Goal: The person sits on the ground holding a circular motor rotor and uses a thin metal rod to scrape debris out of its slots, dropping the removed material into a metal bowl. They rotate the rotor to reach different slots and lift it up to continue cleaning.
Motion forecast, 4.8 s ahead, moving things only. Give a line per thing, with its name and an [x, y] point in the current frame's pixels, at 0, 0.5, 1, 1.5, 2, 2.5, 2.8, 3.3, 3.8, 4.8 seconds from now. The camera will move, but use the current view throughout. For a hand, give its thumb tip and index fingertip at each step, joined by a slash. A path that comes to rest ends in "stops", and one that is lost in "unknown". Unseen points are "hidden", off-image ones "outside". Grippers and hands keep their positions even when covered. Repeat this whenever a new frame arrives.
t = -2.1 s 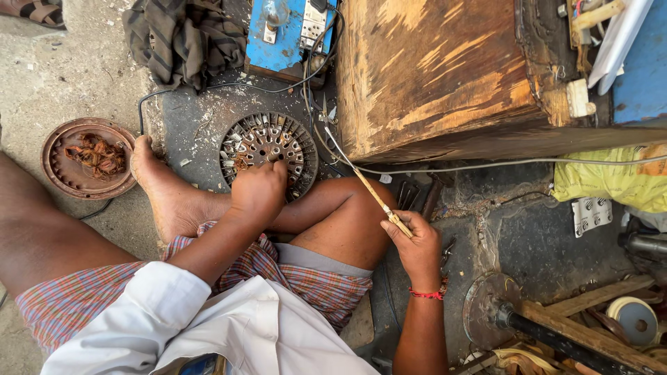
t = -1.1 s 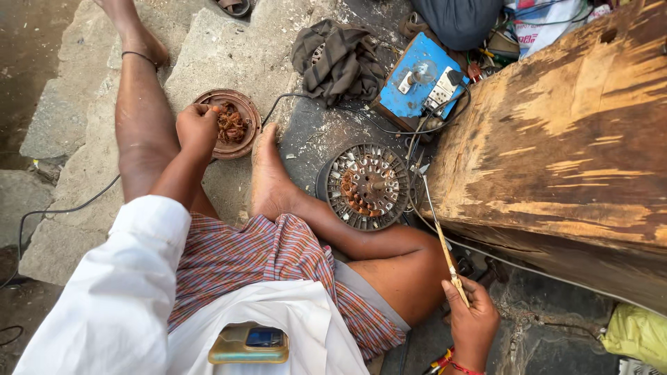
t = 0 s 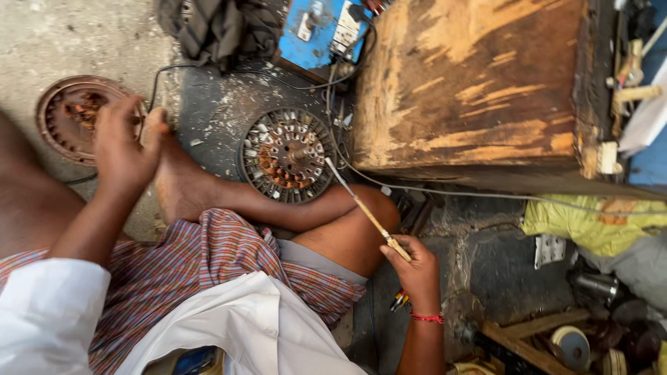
long screwdriver with cream handle: [367, 211] [348, 225] [348, 222] [347, 222] [338, 227] [340, 227] [345, 225] [329, 228] [345, 224] [356, 218]
left hand: [165, 114]/[141, 91] [286, 188]/[295, 120] [291, 186]/[296, 120] [290, 187]/[295, 120] [286, 186]/[300, 124] [289, 187]/[297, 126] [292, 188]/[300, 127] stops
right hand: [386, 249]/[390, 240] [370, 258]/[377, 250] [370, 255]/[375, 247] [367, 255]/[374, 249] [351, 261]/[359, 257] [355, 261]/[365, 259] [362, 260]/[373, 258] [337, 261]/[345, 258] [361, 258]/[371, 255] [375, 247]/[386, 242]

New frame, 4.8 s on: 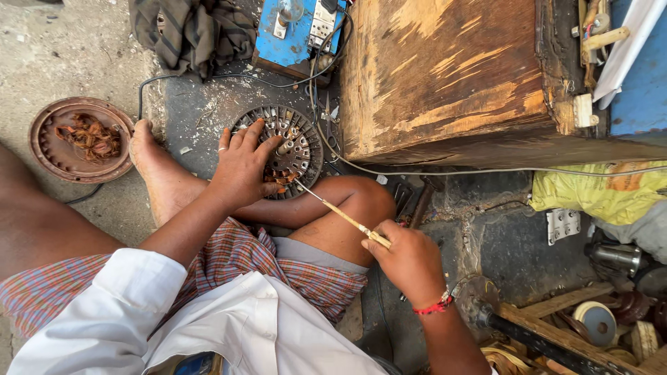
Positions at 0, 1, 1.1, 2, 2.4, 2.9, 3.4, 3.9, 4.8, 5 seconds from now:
long screwdriver with cream handle: [342, 215] [311, 211] [312, 212] [326, 197] [330, 198] [345, 202] [344, 205] [324, 161] [318, 214] [318, 214]
left hand: [280, 193]/[281, 134] [281, 195]/[280, 134] [282, 195]/[280, 133] [290, 193]/[280, 132] [301, 185]/[282, 171] [294, 173]/[289, 171] [289, 164]/[284, 162] [295, 175]/[289, 169] [289, 190]/[279, 158] [294, 198]/[277, 133]
right hand: [365, 242]/[376, 237] [319, 248]/[329, 246] [322, 249]/[332, 245] [358, 224]/[379, 222] [361, 224]/[379, 219] [370, 229]/[381, 223] [371, 235]/[382, 229] [336, 201]/[341, 198] [298, 185]/[288, 167] [295, 185]/[300, 176]

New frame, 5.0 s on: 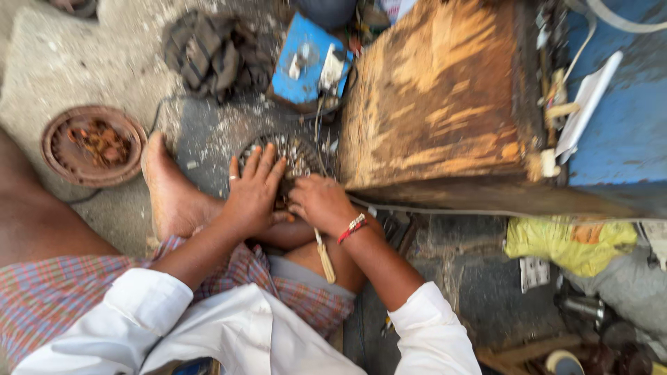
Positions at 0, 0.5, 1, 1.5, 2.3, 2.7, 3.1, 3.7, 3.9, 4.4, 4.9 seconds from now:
long screwdriver with cream handle: [317, 235] [317, 235] [317, 235] [320, 226] [325, 215] [344, 228] [343, 229] [344, 229] [343, 229] [343, 228] [361, 224]
small copper wire coil: [288, 202] [290, 200] [311, 202] [169, 194] hidden hidden hidden hidden hidden hidden hidden
small copper wire coil: hidden hidden hidden hidden hidden hidden hidden [276, 204] [192, 185] [83, 139] hidden
left hand: [289, 221]/[281, 159] [287, 220]/[287, 154] [283, 218]/[273, 155] [169, 177]/[169, 171] [142, 142]/[129, 132] [304, 200]/[294, 191] [293, 192]/[292, 186] [280, 203]/[269, 202] [191, 180]/[192, 187] [90, 132]/[78, 134] [135, 132]/[118, 122]
right hand: [292, 208]/[298, 201] [289, 207]/[300, 207] [324, 200]/[325, 209] [257, 210]/[256, 196] [321, 226]/[323, 222] [337, 239]/[334, 236] [334, 243]/[331, 240] [337, 243]/[334, 241] [340, 242]/[338, 239] [348, 238]/[344, 235] [364, 263]/[356, 246]

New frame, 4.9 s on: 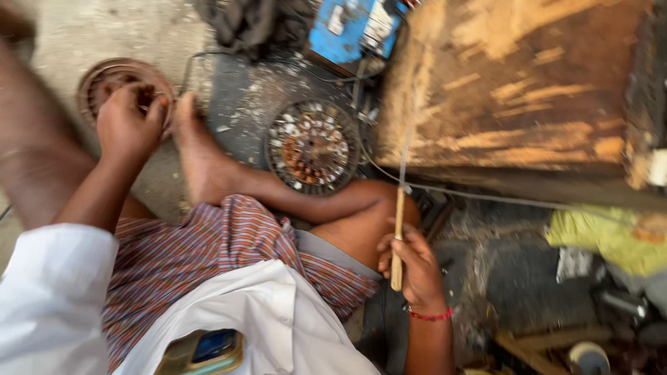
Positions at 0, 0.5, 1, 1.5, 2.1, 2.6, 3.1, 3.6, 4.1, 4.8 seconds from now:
long screwdriver with cream handle: [400, 206] [363, 227] [355, 231] [356, 229] [347, 226] [360, 216] [365, 189] [396, 202] [379, 205] [385, 194]
small copper wire coil: hidden [316, 179] [316, 179] [316, 179] [316, 179] [316, 179] [316, 169] [314, 167] [275, 139] [119, 95]
left hand: [169, 91]/[151, 80] [297, 188]/[326, 120] [302, 186]/[322, 123] [305, 189]/[321, 122] [306, 189]/[326, 122] [306, 189]/[324, 134] [319, 191]/[317, 124] [318, 172]/[307, 160] [272, 136]/[267, 134] [118, 86]/[108, 92]
right hand: [397, 244]/[390, 225] [384, 273]/[380, 253] [378, 270]/[378, 249] [378, 268]/[377, 247] [357, 262]/[359, 243] [381, 251]/[377, 229] [400, 213]/[385, 191] [429, 246]/[424, 222] [404, 243]/[404, 222] [403, 235]/[407, 215]

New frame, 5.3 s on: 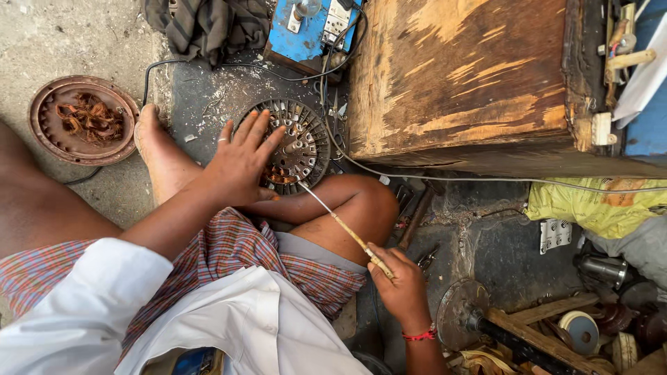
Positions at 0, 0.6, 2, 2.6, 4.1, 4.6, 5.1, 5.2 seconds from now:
long screwdriver with cream handle: [345, 227] [342, 229] [321, 235] [332, 217] [343, 185] [335, 191] [336, 193] [345, 194]
left hand: [274, 198]/[281, 123] [288, 188]/[292, 124] [288, 190]/[284, 125] [292, 189]/[288, 124] [297, 170]/[289, 165] [292, 168]/[286, 168] [302, 176]/[294, 165] [300, 185]/[294, 163]
right hand: [370, 263]/[369, 244] [362, 267]/[362, 248] [322, 271]/[328, 254] [350, 250]/[350, 233] [364, 222]/[364, 204] [349, 227]/[350, 212] [348, 228]/[351, 212] [353, 228]/[357, 211]

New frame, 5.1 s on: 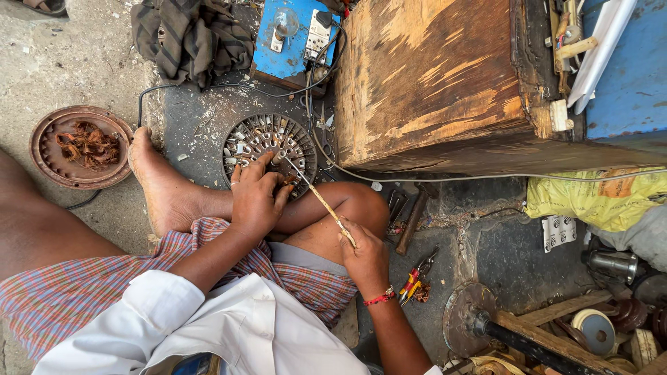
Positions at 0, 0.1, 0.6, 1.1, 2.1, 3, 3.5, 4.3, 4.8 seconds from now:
long screwdriver with cream handle: [321, 199] [329, 199] [323, 189] [297, 208] [297, 208] [299, 194] [305, 196] [331, 233] [323, 233]
small copper wire coil: [287, 182] [286, 184] [286, 184] [290, 185] [320, 167] [56, 137] [70, 134] hidden hidden
left hand: [292, 187]/[284, 176] [291, 195]/[283, 174] [277, 207]/[271, 138] [283, 205]/[287, 131] [286, 198]/[274, 127] [58, 126]/[59, 127] [66, 121]/[57, 124] [263, 205]/[269, 137] [265, 200]/[273, 134]
right hand: [341, 235]/[343, 218] [345, 234]/[348, 217] [338, 228]/[345, 216] [297, 193]/[290, 173] [333, 164]/[335, 176] [301, 215]/[312, 203] [305, 229]/[321, 215] [352, 266]/[351, 256] [345, 267]/[347, 252]

